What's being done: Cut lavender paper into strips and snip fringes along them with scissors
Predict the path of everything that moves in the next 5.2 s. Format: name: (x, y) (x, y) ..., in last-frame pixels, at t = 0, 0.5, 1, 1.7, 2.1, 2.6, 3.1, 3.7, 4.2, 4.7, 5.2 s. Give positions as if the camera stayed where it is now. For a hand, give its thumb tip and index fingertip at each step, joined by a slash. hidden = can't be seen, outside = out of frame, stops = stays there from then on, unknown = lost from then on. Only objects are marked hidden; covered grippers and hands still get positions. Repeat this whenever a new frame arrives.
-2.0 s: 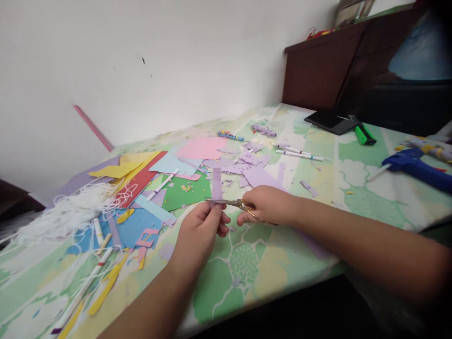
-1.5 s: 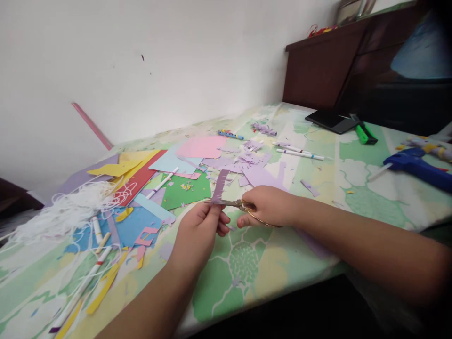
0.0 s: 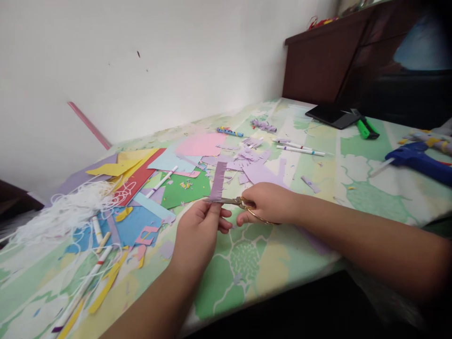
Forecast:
gold-handled scissors: (239, 202) (240, 200) (239, 201) (240, 201) (239, 200) (240, 199) (250, 171) (248, 178) (263, 118) (270, 180) (263, 175)
fringed lavender paper strip: (218, 182) (221, 181) (220, 183) (220, 183) (220, 187) (224, 181) (214, 191) (230, 211) (253, 135) hidden hidden
long lavender paper sheet: (265, 175) (265, 175) (265, 175) (265, 175) (265, 175) (265, 175) (265, 175) (265, 175) (265, 175) (265, 175) (256, 187)
left hand: (222, 200)/(226, 211) (220, 202)/(223, 205) (220, 200)/(223, 203) (221, 201)/(223, 209) (221, 201)/(224, 209) (220, 202)/(224, 209) (208, 199)/(209, 206) (226, 216)/(231, 216) (230, 202)/(234, 212) (235, 209)/(237, 219) (228, 203)/(229, 206)
right hand: (237, 223)/(253, 212) (237, 222)/(254, 211) (237, 222)/(253, 212) (235, 223)/(253, 212) (235, 221)/(253, 211) (237, 220)/(253, 211) (243, 187)/(246, 196) (237, 200)/(243, 199) (258, 137)/(265, 138) (270, 200)/(278, 188) (262, 198)/(271, 189)

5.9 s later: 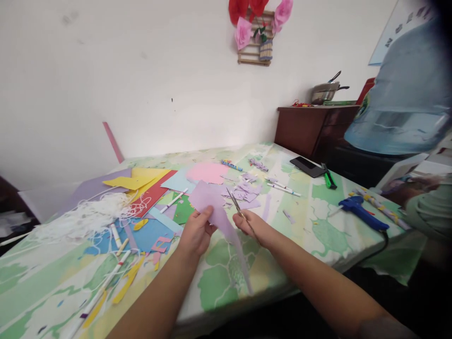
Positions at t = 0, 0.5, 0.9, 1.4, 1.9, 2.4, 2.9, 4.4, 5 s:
gold-handled scissors: (239, 211) (231, 222) stops
long lavender paper sheet: (220, 218) (221, 236) (219, 237) (219, 238) (218, 235) (216, 233) (219, 236) (223, 240) (225, 241)
right hand: (232, 220)/(238, 226) (225, 229)/(234, 236) (218, 236)/(229, 235) (218, 235)/(231, 236) (218, 232)/(230, 237) (217, 233)/(231, 238) stops

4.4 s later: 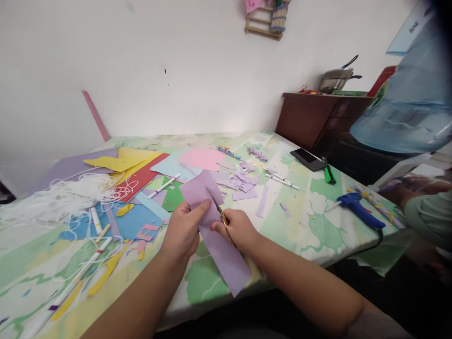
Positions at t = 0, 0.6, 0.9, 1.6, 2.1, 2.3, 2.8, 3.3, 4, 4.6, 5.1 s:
gold-handled scissors: (222, 215) (223, 215) (222, 216) (260, 186) (273, 195) (271, 196) (279, 203) (255, 230) (248, 231) (247, 235) (248, 236)
long lavender paper sheet: (215, 235) (217, 237) (217, 238) (210, 244) (214, 198) (190, 213) (195, 210) (198, 193) (210, 196) stops
small plain lavender paper strip: hidden hidden hidden hidden hidden hidden hidden (218, 201) (223, 205) (223, 207) (228, 208)
left hand: (211, 202)/(209, 194) (211, 201)/(211, 195) (211, 202)/(209, 198) (209, 204)/(211, 205) (249, 211)/(248, 203) (248, 202)/(245, 192) (252, 203)/(251, 199) (233, 196)/(229, 192) (236, 201)/(232, 195) (235, 202)/(233, 198) (238, 204)/(234, 203)
right hand: (212, 227)/(224, 229) (211, 228)/(225, 230) (211, 230)/(224, 231) (242, 195)/(246, 194) (255, 190)/(257, 196) (253, 198)/(257, 202) (261, 198)/(260, 203) (246, 240)/(259, 249) (237, 237)/(247, 247) (237, 241)/(245, 250) (237, 242)/(244, 254)

